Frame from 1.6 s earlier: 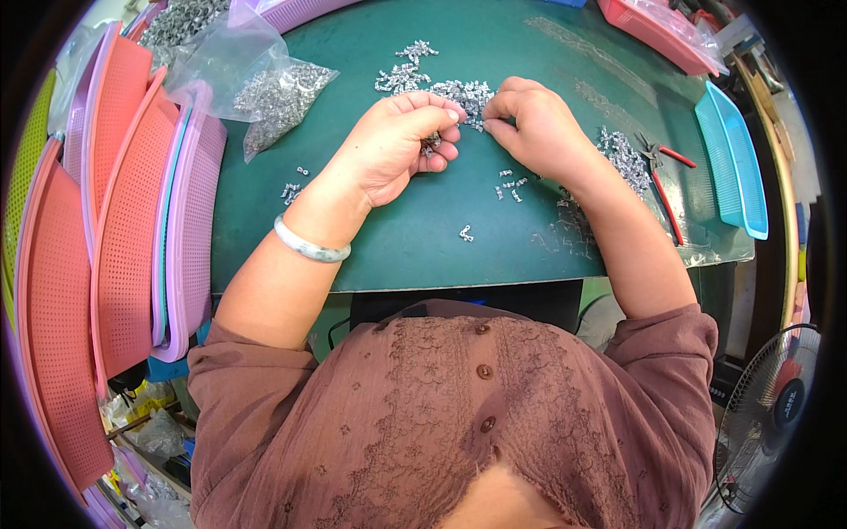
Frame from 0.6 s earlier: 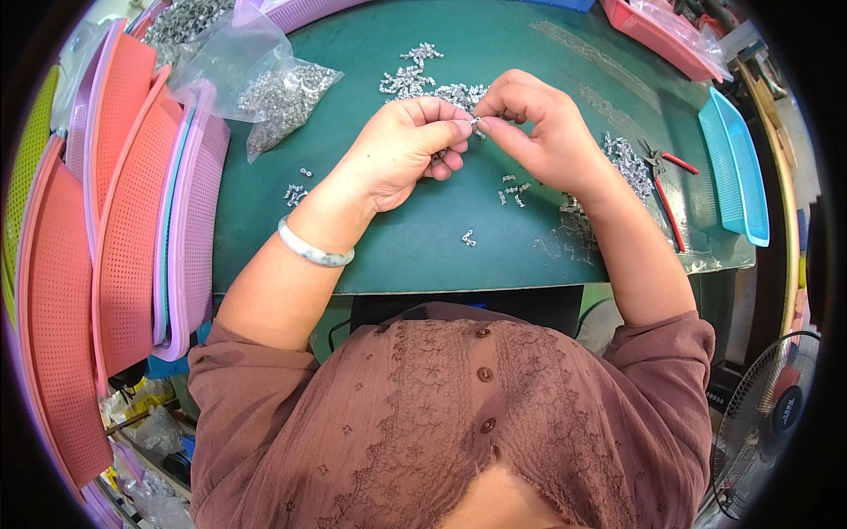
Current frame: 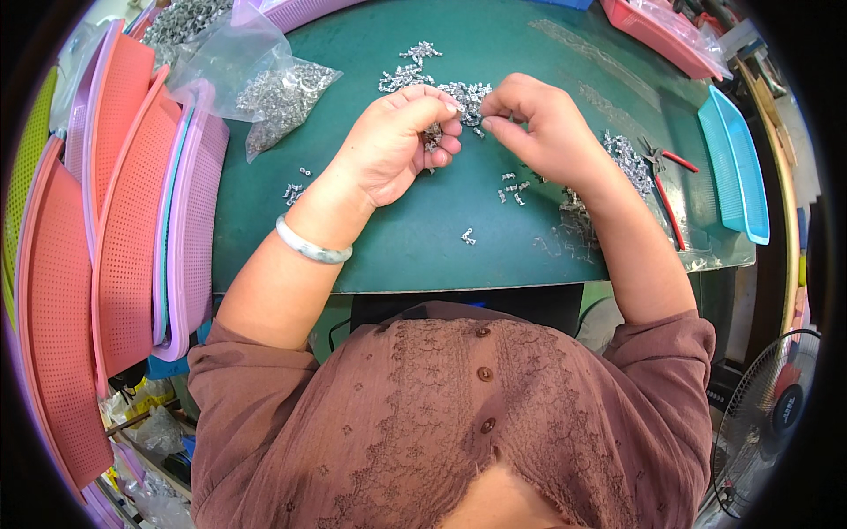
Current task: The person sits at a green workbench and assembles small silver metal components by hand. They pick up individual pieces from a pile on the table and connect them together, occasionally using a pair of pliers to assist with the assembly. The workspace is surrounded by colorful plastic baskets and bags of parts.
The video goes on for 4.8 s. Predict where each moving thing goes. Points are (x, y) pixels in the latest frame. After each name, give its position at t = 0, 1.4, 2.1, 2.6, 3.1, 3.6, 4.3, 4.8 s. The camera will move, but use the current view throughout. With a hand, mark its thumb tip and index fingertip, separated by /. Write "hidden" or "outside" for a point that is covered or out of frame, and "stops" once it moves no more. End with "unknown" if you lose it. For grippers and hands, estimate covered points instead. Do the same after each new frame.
bunch of small silver metal parts: (431, 136) hidden (426, 136) (426, 137) (435, 155) (437, 154) (434, 134) (437, 154)
left hand: (448, 105)/(456, 108) (466, 121)/(471, 117) (444, 107)/(458, 109) (445, 97)/(461, 116) (467, 118)/(469, 130) (470, 122)/(471, 127) (437, 109)/(443, 105) (463, 117)/(472, 129)
right hand: (493, 126)/(492, 117) (490, 127)/(487, 119) (512, 119)/(502, 111) (504, 125)/(505, 122) (493, 126)/(490, 115) (491, 123)/(486, 105) (514, 126)/(518, 121) (505, 122)/(503, 118)

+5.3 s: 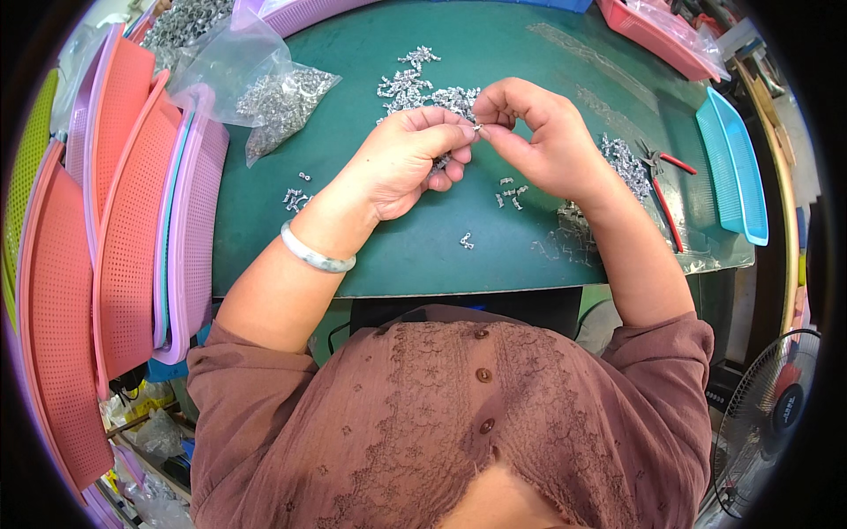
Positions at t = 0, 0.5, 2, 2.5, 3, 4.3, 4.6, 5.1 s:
bunch of small silver metal parts: (441, 161) (438, 156) hidden (437, 156) (434, 146) (439, 158) (436, 146) (439, 165)
left hand: (470, 131)/(471, 134) (464, 124)/(466, 131) (470, 129)/(471, 133) (464, 125)/(467, 127) (449, 119)/(463, 120) (461, 129)/(468, 130) (445, 119)/(463, 121) (471, 129)/(474, 144)
right hand: (489, 128)/(485, 114) (503, 110)/(492, 97) (491, 127)/(486, 114) (523, 106)/(505, 100) (505, 140)/(508, 138) (499, 121)/(487, 110) (522, 112)/(516, 106) (493, 127)/(491, 119)

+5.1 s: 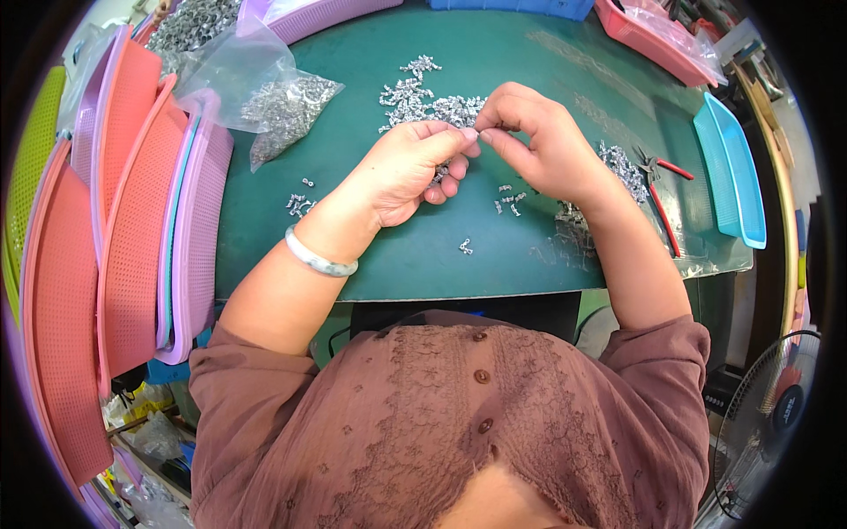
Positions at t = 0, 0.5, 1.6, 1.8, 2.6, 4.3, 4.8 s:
bunch of small silver metal parts: (439, 172) (440, 168) (431, 160) (433, 165) (439, 164) (439, 165) (437, 155)
left hand: (470, 137)/(474, 151) (470, 135)/(471, 142) (458, 132)/(467, 138) (461, 132)/(467, 140) (468, 135)/(468, 136) (466, 134)/(467, 139) (450, 131)/(459, 130)
right hand: (492, 135)/(490, 127) (489, 136)/(479, 113) (514, 128)/(508, 123) (506, 131)/(504, 125) (490, 139)/(480, 119) (492, 133)/(484, 117) (503, 127)/(497, 119)

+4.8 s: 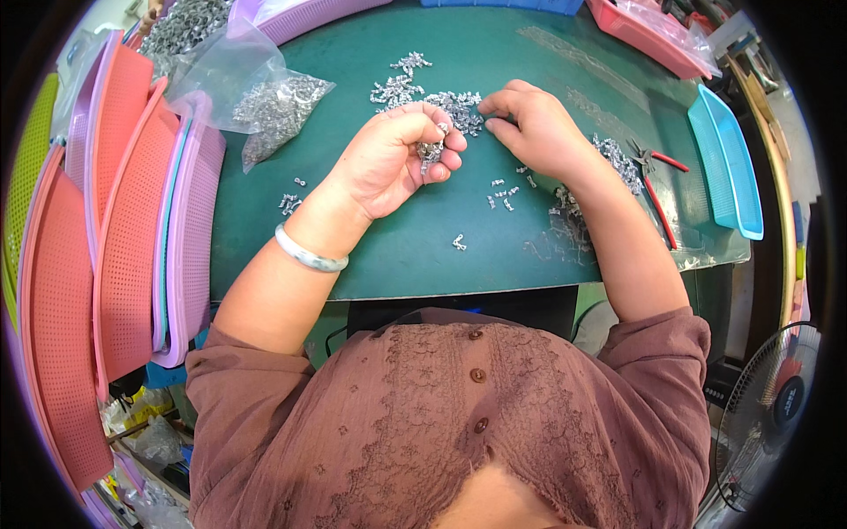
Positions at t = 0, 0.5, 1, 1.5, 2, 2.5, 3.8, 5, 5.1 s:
left hand: (441, 126)/(450, 126) (451, 123)/(458, 134) (458, 129)/(460, 137) (460, 137)/(460, 131) (439, 119)/(451, 124) (448, 119)/(455, 136) (434, 110)/(449, 117) (456, 130)/(466, 140) (456, 130)/(466, 139)
right hand: (496, 122)/(489, 114) (497, 120)/(497, 114) (480, 132)/(477, 121) (481, 133)/(474, 124) (495, 128)/(496, 119) (486, 128)/(487, 124) (485, 137)/(482, 133) (482, 132)/(481, 125) (483, 131)/(481, 125)

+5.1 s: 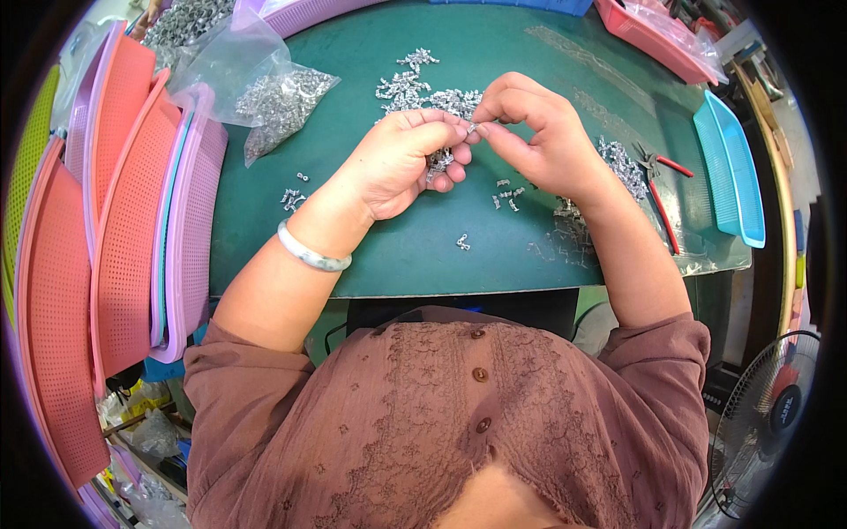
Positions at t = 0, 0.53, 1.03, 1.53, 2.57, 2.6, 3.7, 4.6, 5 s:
left hand: (462, 129)/(472, 138) (463, 130)/(469, 134) (461, 131)/(469, 130) (343, 14)/(357, 13) (412, 132)/(416, 73) (417, 149)/(422, 90) (448, 128)/(449, 116) (456, 136)/(447, 137) (467, 144)/(458, 138)
right hand: (489, 131)/(487, 124) (490, 133)/(486, 123) (506, 114)/(497, 106) (505, 108)/(499, 103) (495, 111)/(478, 93) (493, 113)/(475, 95) (508, 123)/(503, 117) (479, 134)/(480, 131) (484, 124)/(481, 118)

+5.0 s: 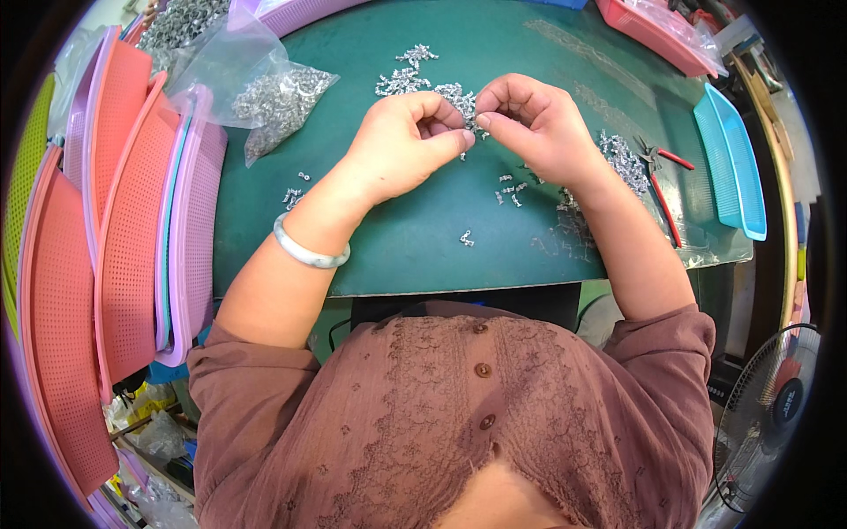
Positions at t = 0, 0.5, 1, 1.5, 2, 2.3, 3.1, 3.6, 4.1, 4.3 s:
small cluster of silver metal parts: (475, 128) (476, 123) (455, 136) (435, 150) (434, 149) (433, 151) (431, 156) (437, 155) (433, 147) (433, 142)
left hand: (469, 139)/(460, 134) (468, 124)/(471, 124) (437, 114)/(443, 115) (461, 118)/(470, 129) (464, 121)/(468, 123) (457, 118)/(461, 122) (455, 124)/(465, 139) (460, 121)/(471, 135) (460, 120)/(464, 123) (452, 120)/(457, 118)
right hand: (486, 120)/(483, 113) (489, 120)/(486, 107) (499, 135)/(496, 128) (492, 124)/(493, 119) (492, 124)/(488, 115) (490, 134)/(481, 126) (487, 130)/(487, 121) (488, 125)/(486, 117) (494, 116)/(487, 102) (494, 129)/(491, 119)

